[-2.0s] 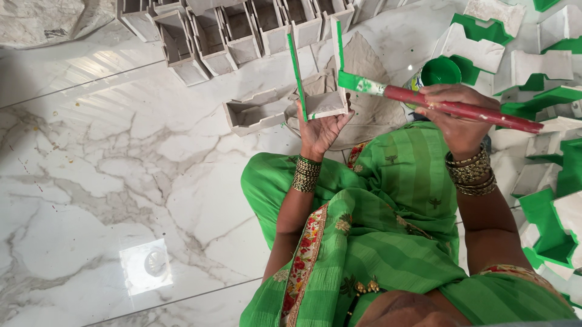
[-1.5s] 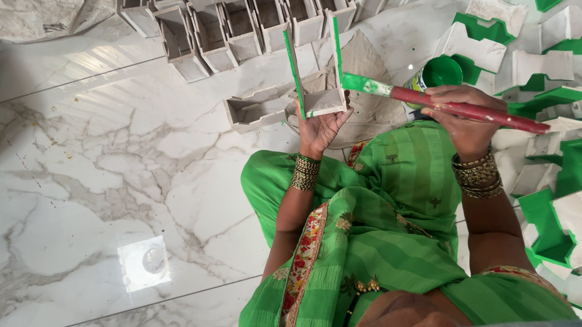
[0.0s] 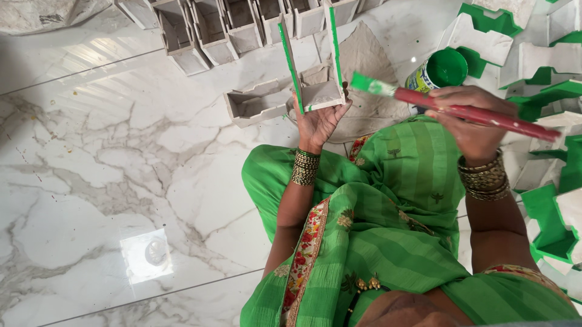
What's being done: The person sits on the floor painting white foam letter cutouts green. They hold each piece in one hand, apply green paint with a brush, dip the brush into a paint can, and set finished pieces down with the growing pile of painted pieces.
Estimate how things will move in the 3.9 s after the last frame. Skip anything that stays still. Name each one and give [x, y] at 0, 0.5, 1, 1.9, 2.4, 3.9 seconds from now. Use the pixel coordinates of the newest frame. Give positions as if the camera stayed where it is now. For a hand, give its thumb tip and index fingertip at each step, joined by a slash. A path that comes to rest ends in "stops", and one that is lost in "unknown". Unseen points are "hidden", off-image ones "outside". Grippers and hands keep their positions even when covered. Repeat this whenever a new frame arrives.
white U-shaped foam piece with green edges: [315, 68] [308, 69] [306, 66] [313, 63] [315, 63] [304, 59]
red-handled paintbrush: [453, 108] [450, 106] [441, 87] [443, 69] [443, 67] [412, 112]
right hand: [425, 108]/[441, 102] [439, 119]/[458, 108] [425, 96]/[440, 92] [426, 80]/[436, 73] [425, 78]/[433, 69] [399, 114]/[405, 114]

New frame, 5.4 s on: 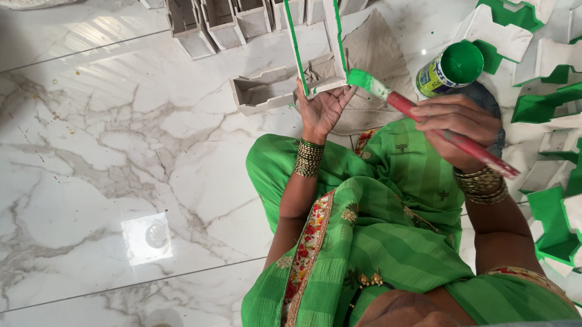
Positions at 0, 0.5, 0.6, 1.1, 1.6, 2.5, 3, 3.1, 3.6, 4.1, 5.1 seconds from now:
white U-shaped foam piece with green edges: [317, 50] [305, 51] [303, 51] [301, 51] [302, 52] [294, 53] [295, 51] [296, 50] [296, 50] [296, 49] [290, 54]
red-handled paintbrush: [431, 124] [418, 135] [406, 137] [397, 137] [395, 133] [419, 107] [417, 113] [421, 117] [410, 120] [408, 117] [389, 134]
left hand: [294, 80]/[336, 74] [292, 85]/[333, 77] [291, 85]/[332, 76] [289, 85]/[330, 72] [292, 87]/[331, 72] [294, 90]/[321, 73] [298, 92]/[315, 68] [300, 93]/[314, 68] [301, 92]/[312, 67] [302, 93]/[311, 68] [294, 93]/[313, 69]
right hand: [417, 121]/[424, 121] [402, 131]/[418, 127] [391, 135]/[404, 129] [384, 133]/[393, 129] [381, 130]/[392, 123] [401, 101]/[421, 93] [399, 106]/[419, 101] [400, 109]/[420, 103] [389, 113]/[409, 108] [391, 110]/[412, 106] [374, 133]/[389, 130]

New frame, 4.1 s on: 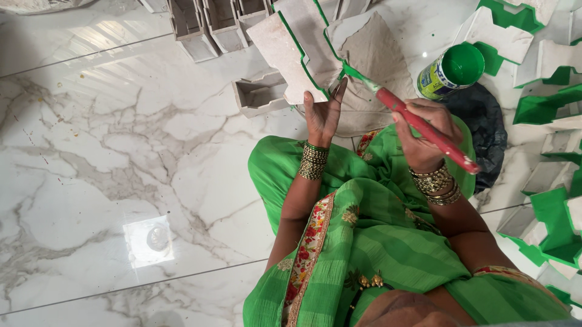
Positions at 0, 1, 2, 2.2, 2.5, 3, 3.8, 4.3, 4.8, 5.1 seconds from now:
white U-shaped foam piece with green edges: [300, 52] [294, 56] [298, 56] [298, 55] [293, 57] [291, 58] [274, 78] [277, 78] [274, 80] [267, 86]
red-handled paintbrush: [410, 117] [392, 134] [393, 145] [389, 145] [395, 152] [419, 148] [367, 159] [361, 165] [367, 169] [380, 168]
left hand: [306, 94]/[315, 70] [298, 95]/[316, 71] [296, 93]/[325, 77] [298, 92]/[329, 76] [288, 92]/[329, 74] [286, 93]/[328, 70] [273, 109]/[317, 69] [281, 99]/[317, 68] [288, 92]/[316, 71] [292, 95]/[314, 77]
right hand: [394, 111]/[414, 107] [377, 133]/[392, 130] [377, 146]/[383, 140] [374, 147]/[381, 141] [378, 149]/[385, 143] [392, 146]/[408, 141] [356, 162]/[373, 157] [350, 170]/[361, 165] [354, 174]/[365, 169] [370, 172]/[384, 162]

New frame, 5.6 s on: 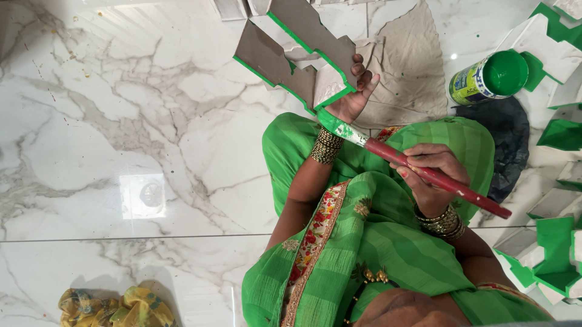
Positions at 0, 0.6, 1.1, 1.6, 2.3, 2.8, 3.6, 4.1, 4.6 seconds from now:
white U-shaped foam piece with green edges: [302, 58] [325, 54] [358, 67] [405, 105] [422, 156] [423, 168] [432, 83] [451, 77] [448, 82]
red-handled paintbrush: [412, 165] [468, 174] [536, 186] outside outside [544, 216] [547, 114] [558, 102] [552, 109]
left hand: [335, 70]/[356, 59] [313, 83]/[361, 58] [347, 96]/[368, 78] [394, 131]/[410, 120] [411, 171]/[429, 166] [412, 185]/[424, 175] [420, 102]/[429, 105] [444, 93]/[442, 95] [443, 101]/[438, 96]
right hand: [400, 164]/[413, 158] [458, 174]/[470, 166] [528, 187]/[550, 186] outside outside [555, 211]/[558, 205] [570, 110]/[561, 101] [580, 98]/[570, 87] [561, 103]/[562, 96]

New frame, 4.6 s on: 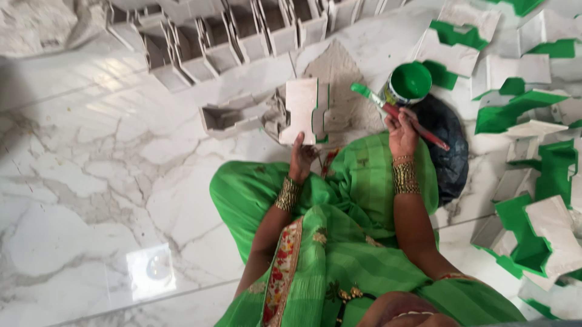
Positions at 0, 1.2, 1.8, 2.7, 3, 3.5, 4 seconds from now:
white U-shaped foam piece with green edges: [305, 112] [299, 96] [294, 111] [285, 93] [288, 69] [287, 70] [278, 92]
red-handled paintbrush: [399, 116] [390, 102] [387, 121] [432, 81] [431, 45] [429, 50] [432, 99]
left hand: [300, 130]/[307, 126] [299, 115]/[307, 115] [294, 130]/[302, 127] [283, 114]/[294, 115] [287, 91]/[299, 90] [286, 95]/[297, 91] [277, 115]/[291, 111]
right hand: [403, 109]/[404, 102] [386, 99]/[391, 88] [381, 116]/[386, 107] [418, 69]/[430, 63] [417, 38]/[428, 32] [415, 42]/[424, 37] [417, 82]/[433, 80]

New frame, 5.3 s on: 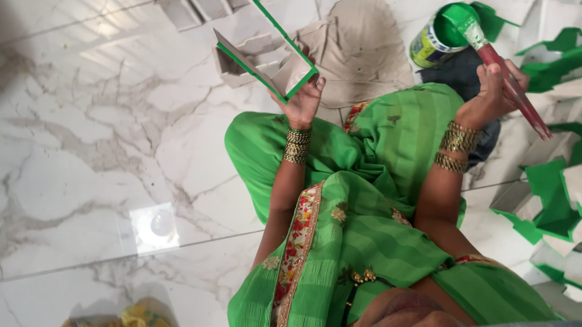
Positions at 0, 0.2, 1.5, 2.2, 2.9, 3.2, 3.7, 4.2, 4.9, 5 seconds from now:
white U-shaped foam piece with green edges: [271, 56] [253, 63] [244, 73] [257, 72] [291, 77] [297, 76] [300, 72] [306, 72] stops
red-handled paintbrush: [499, 71] [440, 95] [335, 151] [354, 147] [323, 136] [325, 136] [332, 138] [334, 134] [353, 162] [338, 148]
left hand: [265, 86]/[297, 53] [262, 77]/[291, 43] [255, 79]/[288, 46] [251, 89]/[282, 48] [269, 103]/[293, 74] [274, 103]/[291, 81] [278, 103]/[295, 81] [279, 100]/[297, 83] [274, 99]/[292, 79] [277, 102]/[296, 79]
right hand: [495, 65]/[511, 64] [451, 100]/[458, 87] [316, 150]/[328, 142] [333, 147]/[347, 141] [315, 133]/[310, 131] [315, 133]/[310, 131] [325, 133]/[319, 132] [326, 126]/[319, 123] [338, 148]/[335, 146] [326, 134]/[319, 132]

